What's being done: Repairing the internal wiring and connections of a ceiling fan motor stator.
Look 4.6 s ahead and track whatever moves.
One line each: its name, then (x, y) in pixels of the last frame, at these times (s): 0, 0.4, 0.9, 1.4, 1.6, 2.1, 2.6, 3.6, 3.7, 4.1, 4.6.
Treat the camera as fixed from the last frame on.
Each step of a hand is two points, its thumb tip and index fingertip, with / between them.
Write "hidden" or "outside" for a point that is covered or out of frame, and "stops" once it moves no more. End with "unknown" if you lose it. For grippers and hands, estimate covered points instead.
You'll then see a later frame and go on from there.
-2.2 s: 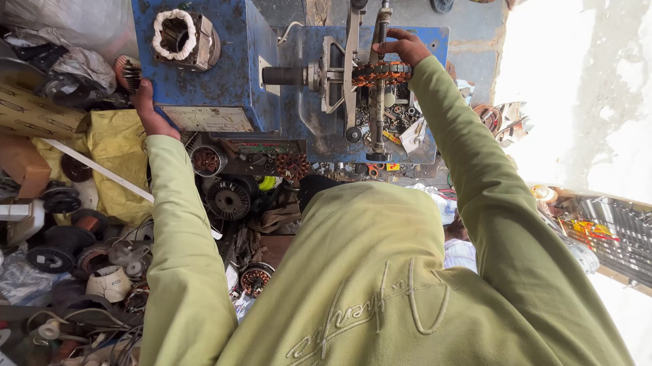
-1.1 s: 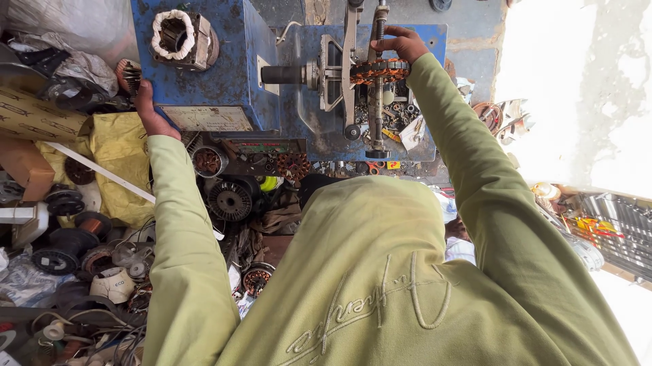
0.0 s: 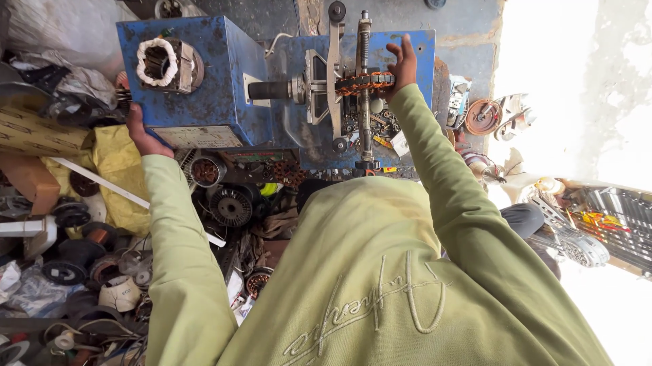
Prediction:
copper-wound fan stator with shaft: (365, 83) (365, 83) (367, 82) (368, 83) (376, 82) (381, 82) (346, 78) (370, 68) (370, 66) (369, 71) (361, 78)
left hand: (132, 107)/(138, 99) (130, 111)/(138, 102) (136, 111)/(142, 106) (144, 112)/(143, 107) (145, 114)/(144, 111) (126, 113)/(119, 117) (333, 82)/(325, 79) (360, 76)/(352, 85) (369, 56)/(361, 64) (371, 58)/(358, 58) (356, 113)/(358, 113)
right hand: (411, 35)/(392, 42) (400, 39)/(381, 48) (396, 35)/(379, 51) (394, 44)/(376, 59) (413, 55)/(406, 60) (367, 103)/(397, 78) (375, 74)/(378, 64) (374, 85)/(391, 53) (372, 83)/(390, 50) (388, 76)/(382, 67) (386, 62)/(380, 68)

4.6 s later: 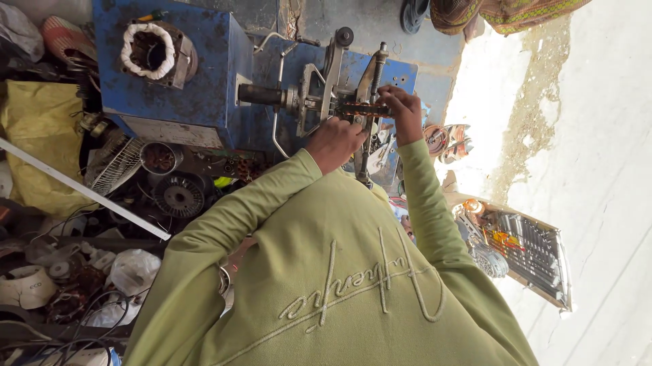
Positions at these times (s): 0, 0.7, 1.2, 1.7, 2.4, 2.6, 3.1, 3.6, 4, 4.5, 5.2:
copper-wound fan stator with shaft: (367, 110) (385, 112) (379, 116) stops
left hand: (354, 140)/(356, 139) (396, 92)/(388, 94) (383, 74)/(379, 63) (378, 53)/(378, 43) (374, 68)/(371, 55) (388, 79)/(387, 52) (382, 70)/(377, 70) (398, 96)/(393, 99) (391, 93)/(387, 91) stops
right hand: (386, 96)/(380, 100) (385, 123)/(385, 121) (404, 89)/(409, 84) (385, 54)/(386, 65) (385, 55)/(398, 72) (409, 39)/(407, 66) (410, 54)/(402, 70) (420, 52)/(412, 66) (414, 83)/(408, 72) (440, 67)/(407, 67) (453, 69)/(417, 61)

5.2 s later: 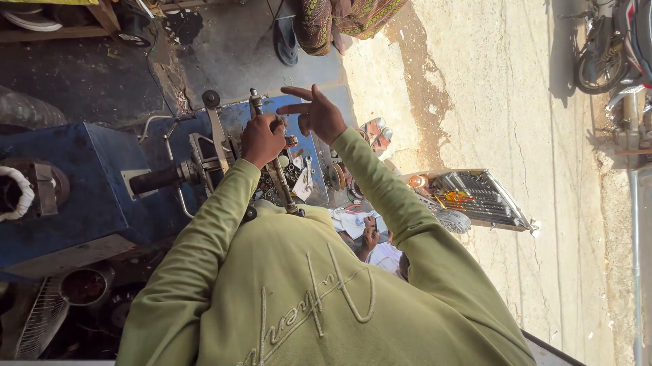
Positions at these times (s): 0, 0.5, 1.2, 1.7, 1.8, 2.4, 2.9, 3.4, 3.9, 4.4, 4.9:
copper-wound fan stator with shaft: (285, 141) (285, 141) (285, 141) (285, 141) (285, 141) (285, 141) (285, 141) (285, 141) (275, 142) (275, 135) (298, 167)
left hand: (282, 126)/(279, 125) (283, 131)/(278, 125) (279, 127)/(281, 128) (279, 127)/(280, 128) (280, 130)/(279, 131) (277, 129)/(265, 119) (275, 131)/(267, 119) (277, 134)/(272, 124) (271, 181)/(265, 182) (281, 198)/(274, 196) (259, 232)/(252, 228)
right hand: (315, 83)/(284, 89) (286, 115)/(279, 109) (294, 122)/(283, 111) (289, 128)/(287, 125) (286, 130)/(283, 124) (267, 152)/(267, 149) (277, 154)/(279, 158) (280, 154)/(281, 159) (280, 160)/(275, 167) (280, 149)/(281, 160) (307, 176)/(314, 185)

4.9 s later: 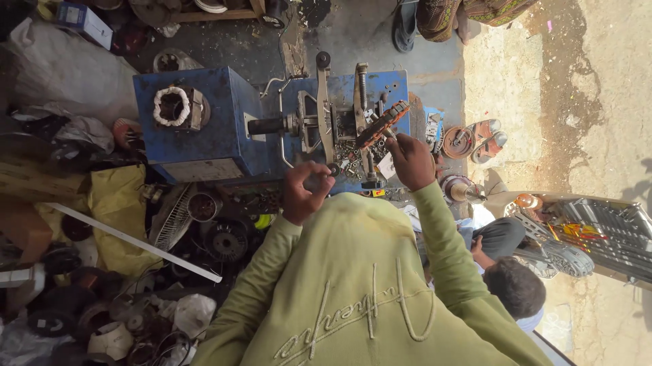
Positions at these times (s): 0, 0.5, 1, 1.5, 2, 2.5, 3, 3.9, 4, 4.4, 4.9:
copper-wound fan stator with shaft: (382, 124) (326, 232) (325, 271) (329, 305) (328, 306) (332, 285) (342, 274) (357, 272) (350, 271) (352, 277) (360, 277)
left hand: (331, 178)/(326, 173) (302, 230)/(332, 212) (305, 267)/(330, 251) (310, 288)/(334, 275) (310, 289)/(337, 280) (319, 267)/(338, 263) (330, 259)/(346, 255) (251, 229)/(249, 227) (275, 195)/(274, 192) (301, 182)/(302, 179) (283, 233)/(284, 230)
right hand: (389, 139)/(395, 151) (336, 244)/(338, 240) (346, 275)/(345, 267) (334, 311)/(336, 302) (340, 304)/(342, 297) (335, 278)/(335, 276) (351, 262)/(351, 258) (371, 265)/(361, 254) (359, 260)/(351, 252) (370, 271)/(359, 258) (377, 270)/(364, 258)

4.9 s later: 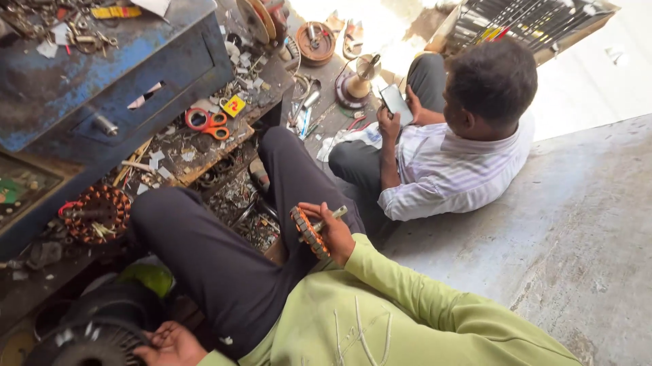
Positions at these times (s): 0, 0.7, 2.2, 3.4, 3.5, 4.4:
copper-wound fan stator with shaft: (310, 232) (334, 211) (303, 242) (258, 267) stops
grey ribbed plastic spool: (90, 351) (115, 311) (271, 262) (252, 266) stops
left hand: (176, 276)/(176, 271) (159, 352)/(163, 360) (252, 300)/(242, 300) (261, 277)/(242, 279) (254, 277)/(237, 279) (249, 280)/(241, 273)
right hand: (325, 203)/(300, 207) (349, 190)/(321, 189) (306, 217)/(285, 217) (248, 225)/(231, 240) (261, 248)/(237, 238) (263, 282)/(244, 247)

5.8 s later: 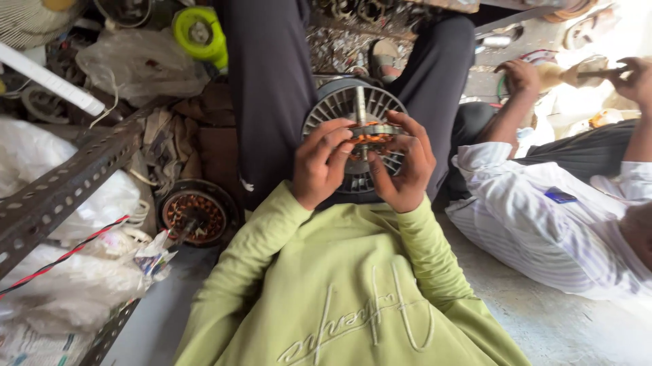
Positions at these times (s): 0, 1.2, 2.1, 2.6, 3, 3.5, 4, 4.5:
left hand: (350, 142)/(348, 130) (319, 174)/(314, 167) (335, 183)/(336, 184) (340, 186)/(344, 180) (359, 182)/(358, 180) (358, 178)/(354, 183) (359, 177)/(349, 180) (349, 183)/(344, 180)
right hand: (370, 149)/(387, 135) (416, 161)/(419, 158) (357, 187)/(351, 180) (354, 188)/(357, 177) (368, 179)/(368, 174) (378, 193)/(381, 177) outside outside

